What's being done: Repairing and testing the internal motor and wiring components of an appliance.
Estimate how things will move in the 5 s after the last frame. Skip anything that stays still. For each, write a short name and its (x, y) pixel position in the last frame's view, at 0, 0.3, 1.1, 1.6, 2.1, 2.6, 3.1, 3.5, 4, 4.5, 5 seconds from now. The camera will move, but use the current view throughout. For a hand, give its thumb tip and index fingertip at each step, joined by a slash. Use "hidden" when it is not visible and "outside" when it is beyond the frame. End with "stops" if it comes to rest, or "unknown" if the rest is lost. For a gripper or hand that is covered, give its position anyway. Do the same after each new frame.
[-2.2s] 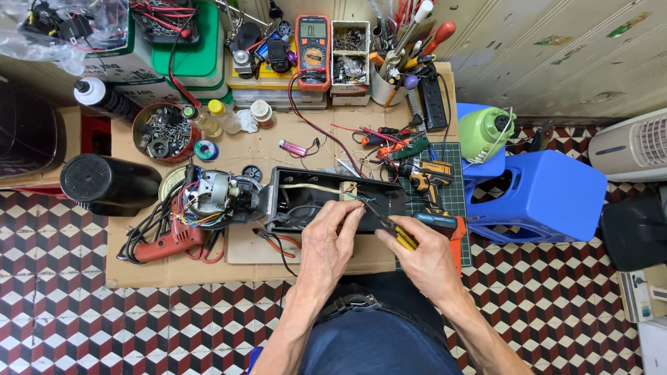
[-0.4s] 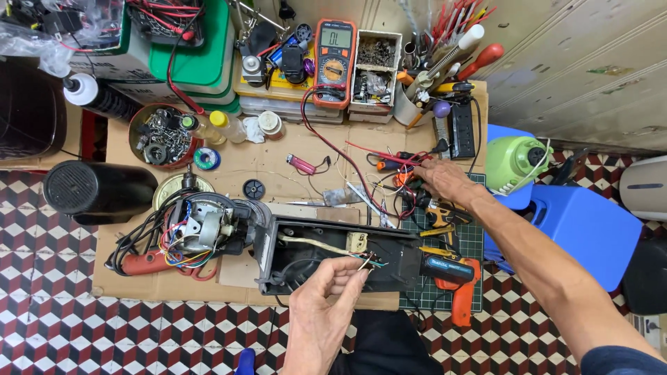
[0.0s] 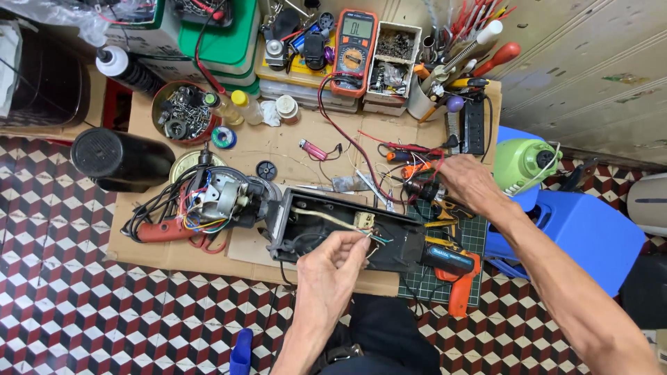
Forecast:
green utility knife: hidden (481, 222) (439, 343) (401, 339) (409, 333) (405, 330) (417, 332) (399, 342) (419, 325) (400, 333) (398, 337)
white sleeved appliance wire: (370, 235) (370, 241) (373, 260) (374, 260) (376, 260) (375, 259) (375, 260) (378, 261) (380, 263) (376, 261) (374, 261)
left hand: (364, 242)/(364, 238) (367, 246)/(366, 242) (369, 267)/(367, 255) (369, 269)/(369, 258) (372, 269)/(372, 260) (369, 265)/(370, 258) (371, 267)/(371, 259) (376, 269)/(371, 259) (374, 269)/(370, 262) (371, 270)/(369, 259) (370, 273)/(369, 261)
right hand: (443, 181)/(437, 169) (476, 209)/(468, 194) (425, 296)/(418, 266) (388, 287)/(377, 252) (403, 276)/(382, 251) (392, 279)/(379, 251) (409, 275)/(393, 247) (389, 280)/(381, 256) (423, 267)/(402, 246) (391, 266)/(375, 248) (378, 266)/(367, 247)

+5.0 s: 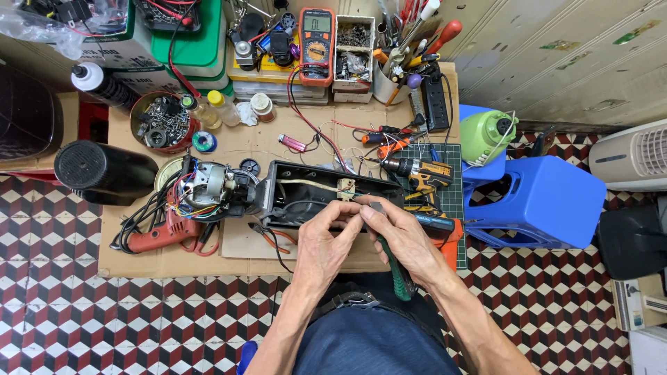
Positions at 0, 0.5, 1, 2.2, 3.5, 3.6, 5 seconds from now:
green utility knife: (394, 262) (395, 263) (420, 273) (406, 204) (415, 250) (408, 257) (444, 227)
white sleeved appliance wire: (363, 205) (361, 204) (359, 204) (350, 192) (364, 192) (366, 197) (367, 201)
left hand: (361, 217)/(359, 208) (363, 218)/(361, 210) (357, 210)/(355, 205) (344, 201)/(352, 203) (361, 203)/(357, 200) (364, 205)/(359, 201) (367, 208)/(364, 204)
right hand: (367, 210)/(356, 201) (370, 208)/(356, 204) (420, 211)/(399, 208) (367, 193)/(349, 193) (382, 212)/(369, 192) (376, 220)/(368, 199) (441, 189)/(426, 177)

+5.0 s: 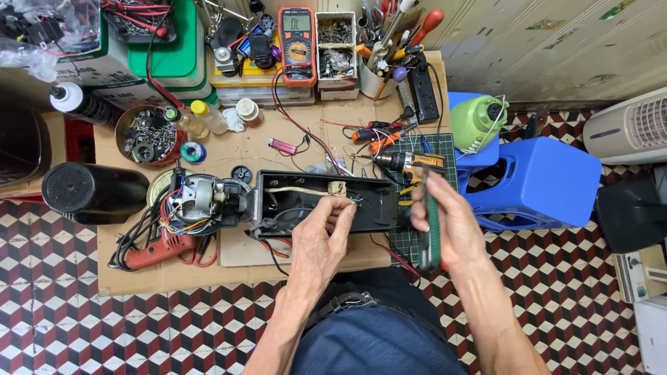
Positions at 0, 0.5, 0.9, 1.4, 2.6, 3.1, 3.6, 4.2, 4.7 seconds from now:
green utility knife: (430, 224) hidden hidden hidden (396, 92) stops
white sleeved appliance wire: (353, 202) (343, 210) (343, 209) hidden (349, 174) stops
left hand: (352, 210)/(350, 207) (342, 220)/(338, 212) (341, 217)/(335, 211) (319, 200)/(316, 199) (319, 170)/(328, 170) (301, 155)/(309, 154) (284, 153)/(288, 153) (321, 131)/(320, 128) (351, 43)/(352, 32)
right hand: (427, 184)/(411, 172) (425, 167)/(432, 151) (345, 229)/(344, 210) (343, 221)/(340, 211) (414, 180)/(418, 170) (372, 206)/(367, 202) (372, 195)/(368, 186) (392, 170)/(388, 172) (392, 149)/(403, 133)

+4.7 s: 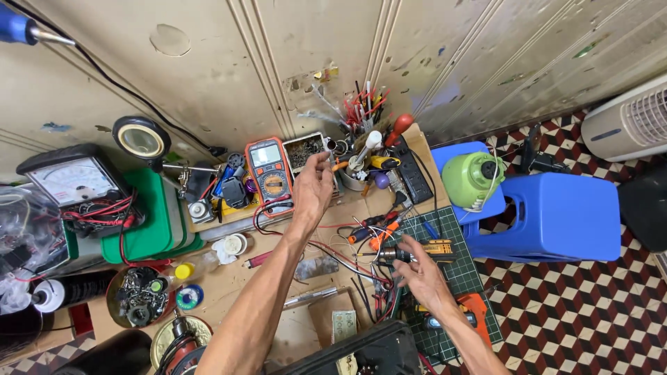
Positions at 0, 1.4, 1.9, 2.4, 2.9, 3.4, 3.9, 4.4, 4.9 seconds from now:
small thermal fuse with wire leads: hidden hidden (334, 166) (318, 179) (288, 213) (193, 363) outside outside outside
left hand: (326, 169)/(324, 155) (332, 177)/(335, 171) (329, 169)/(331, 166) (314, 183)/(320, 182) (278, 219)/(286, 207) outside/(187, 365) outside outside outside
right hand: (396, 263)/(403, 236) (398, 277)/(399, 259) (404, 279)/(403, 262) (391, 234)/(382, 222) (345, 211)/(338, 216) (339, 221)/(334, 222) (276, 288)/(276, 284) (200, 321)/(198, 308) outside

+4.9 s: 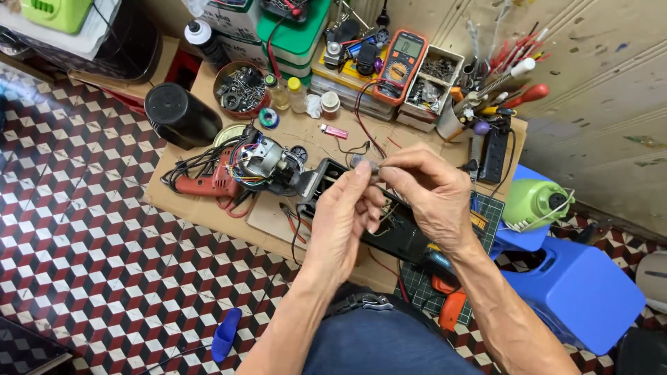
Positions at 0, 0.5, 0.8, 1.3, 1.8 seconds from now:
small thermal fuse with wire leads: (374, 167) (412, 193) (411, 206) (401, 217) (399, 221)
left hand: (355, 168)/(370, 180) (383, 222)/(374, 209) (392, 229)/(390, 220) (389, 231)/(388, 222) (393, 233)/(390, 225)
right hand: (388, 172)/(385, 163) (432, 197)/(425, 185) (439, 207)/(436, 196) (410, 226)/(402, 212) (408, 223)/(401, 219)

